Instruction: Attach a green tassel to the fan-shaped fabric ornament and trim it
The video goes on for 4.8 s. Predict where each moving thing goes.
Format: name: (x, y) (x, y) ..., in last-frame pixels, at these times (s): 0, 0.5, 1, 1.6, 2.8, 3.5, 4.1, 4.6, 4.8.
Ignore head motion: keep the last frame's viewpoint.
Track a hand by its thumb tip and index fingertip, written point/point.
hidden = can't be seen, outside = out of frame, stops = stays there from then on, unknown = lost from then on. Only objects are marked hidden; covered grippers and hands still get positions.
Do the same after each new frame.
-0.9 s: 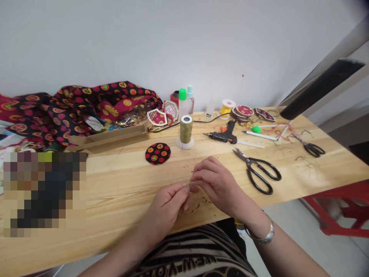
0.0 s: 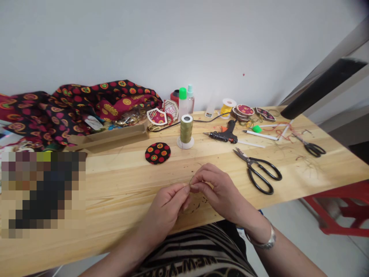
olive green thread strands: (189, 185) (190, 182) (191, 183) (192, 183) (191, 187) (190, 179) (193, 184) (180, 177) (180, 174)
left hand: (189, 185)/(186, 206) (189, 184)/(189, 205) (191, 186)/(186, 206) (191, 186)/(200, 193) (191, 188)/(187, 209) (191, 179)/(200, 183) (194, 187)/(199, 198) (181, 177)/(187, 179) (180, 175)/(185, 173)
right hand: (196, 183)/(193, 189) (198, 182)/(194, 186) (196, 189)/(195, 194) (201, 183)/(198, 186) (192, 188)/(190, 183) (194, 175)/(198, 179) (191, 176)/(197, 182) (196, 163)/(187, 151) (185, 171)/(174, 154)

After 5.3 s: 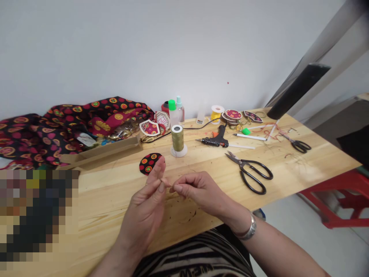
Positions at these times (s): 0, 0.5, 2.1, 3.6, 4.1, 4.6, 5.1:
large black-handled scissors: (247, 168) (247, 168) (247, 168) (246, 170) (246, 170) (202, 205) (198, 197)
olive green thread strands: (168, 186) (156, 177) (183, 169) (170, 180) (170, 181) (170, 180) (170, 185)
left hand: (166, 183)/(168, 182) (132, 179)/(133, 183) (119, 187)/(121, 175) (171, 179)/(174, 184) (171, 179)/(174, 182) (171, 180)/(174, 181) (174, 183)/(178, 186)
right hand: (173, 186)/(174, 198) (179, 171)/(177, 178) (189, 159)/(188, 168) (251, 168)/(249, 166) (251, 176)/(249, 166) (200, 225)/(205, 214) (188, 213)/(202, 206)

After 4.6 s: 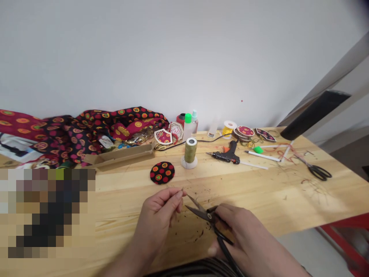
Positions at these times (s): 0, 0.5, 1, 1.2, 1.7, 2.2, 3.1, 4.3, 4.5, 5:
large black-handled scissors: (215, 225) (211, 215) (209, 213) (209, 213) (213, 219) (266, 197) stops
olive green thread strands: (182, 192) (183, 197) (183, 197) (184, 197) (181, 193) (178, 190) (180, 193) (187, 200) stops
left hand: (184, 192)/(186, 194) (187, 196)/(189, 200) (188, 197)/(187, 212) (188, 197)/(187, 210) (183, 194)/(185, 195) (177, 191)/(178, 191) (181, 195)/(183, 195) (190, 197)/(191, 204) stops
right hand: (211, 248)/(217, 235) (199, 231)/(213, 225) (199, 224)/(216, 225) (199, 224)/(219, 228) (205, 239)/(218, 237) (264, 199)/(269, 207) (215, 186)/(212, 187) (192, 196)/(192, 205) (192, 196)/(191, 202) (192, 194)/(192, 200)

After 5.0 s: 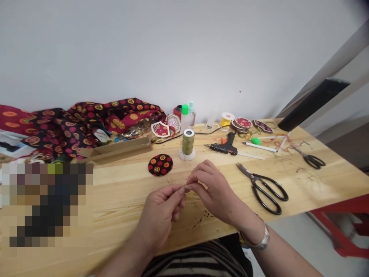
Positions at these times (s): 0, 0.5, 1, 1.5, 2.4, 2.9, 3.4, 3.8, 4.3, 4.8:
olive green thread strands: (184, 189) (185, 186) (185, 190) (186, 189) (188, 188) (188, 190) (179, 186) (168, 181) (161, 171) (155, 162)
left hand: (189, 188)/(189, 194) (188, 188)/(187, 197) (189, 191)/(187, 203) (189, 190)/(191, 198) (190, 190)/(191, 199) (190, 192)/(195, 192) (181, 185)/(184, 183) (168, 173)/(170, 168) (158, 163)/(160, 153) (151, 154)/(155, 146)
right hand: (189, 183)/(189, 189) (190, 182)/(187, 182) (185, 190)/(185, 188) (188, 186)/(190, 191) (189, 183)/(188, 186) (191, 185)/(192, 192) (186, 173)/(178, 171) (168, 175)/(153, 168) (162, 175)/(166, 186) (161, 165)/(162, 178)

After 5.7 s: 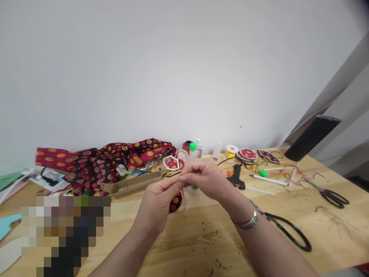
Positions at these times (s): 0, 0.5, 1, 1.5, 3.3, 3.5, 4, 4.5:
olive green thread strands: (182, 186) (185, 183) (183, 182) (177, 178) (160, 184) (173, 220) (182, 201) (182, 202)
left hand: (185, 181)/(188, 175) (189, 180)/(191, 177) (183, 178)/(186, 175) (178, 176)/(179, 173) (127, 189)/(124, 184) (159, 193)/(159, 191) (182, 200)/(183, 199) (166, 193)/(168, 191)
right hand: (178, 178)/(181, 181) (182, 173)/(185, 176) (181, 168)/(176, 172) (176, 177)/(166, 179) (240, 179)/(237, 190) (222, 209)/(212, 206) (181, 204)/(174, 213) (196, 204)/(195, 212)

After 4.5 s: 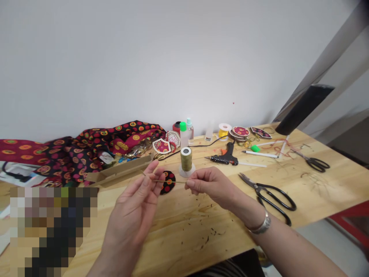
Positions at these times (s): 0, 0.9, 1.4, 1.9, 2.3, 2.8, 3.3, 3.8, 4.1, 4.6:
large black-handled scissors: (265, 194) (265, 194) (265, 194) (265, 194) (265, 194) (265, 194) (262, 193) (261, 193) (224, 225) (206, 220)
olive green thread strands: (172, 182) (195, 192) (183, 201) (186, 205) (188, 203) (179, 198) (179, 196) (180, 196) (180, 196) (180, 202)
left hand: (152, 174)/(155, 172) (141, 207)/(141, 205) (180, 196)/(188, 181) (182, 207)/(196, 196) (183, 205)/(191, 207) (180, 199)/(180, 214) (180, 195)/(181, 193) (180, 196)/(181, 193) (179, 196)/(181, 194) (182, 201)/(185, 198)
right hand: (187, 182)/(187, 190) (196, 187)/(198, 196) (188, 198)/(187, 211) (190, 200)/(183, 210) (193, 198)/(192, 208) (251, 186)/(249, 183) (266, 200)/(266, 195) (266, 203)/(262, 197) (231, 256)/(217, 227) (201, 247)/(210, 232)

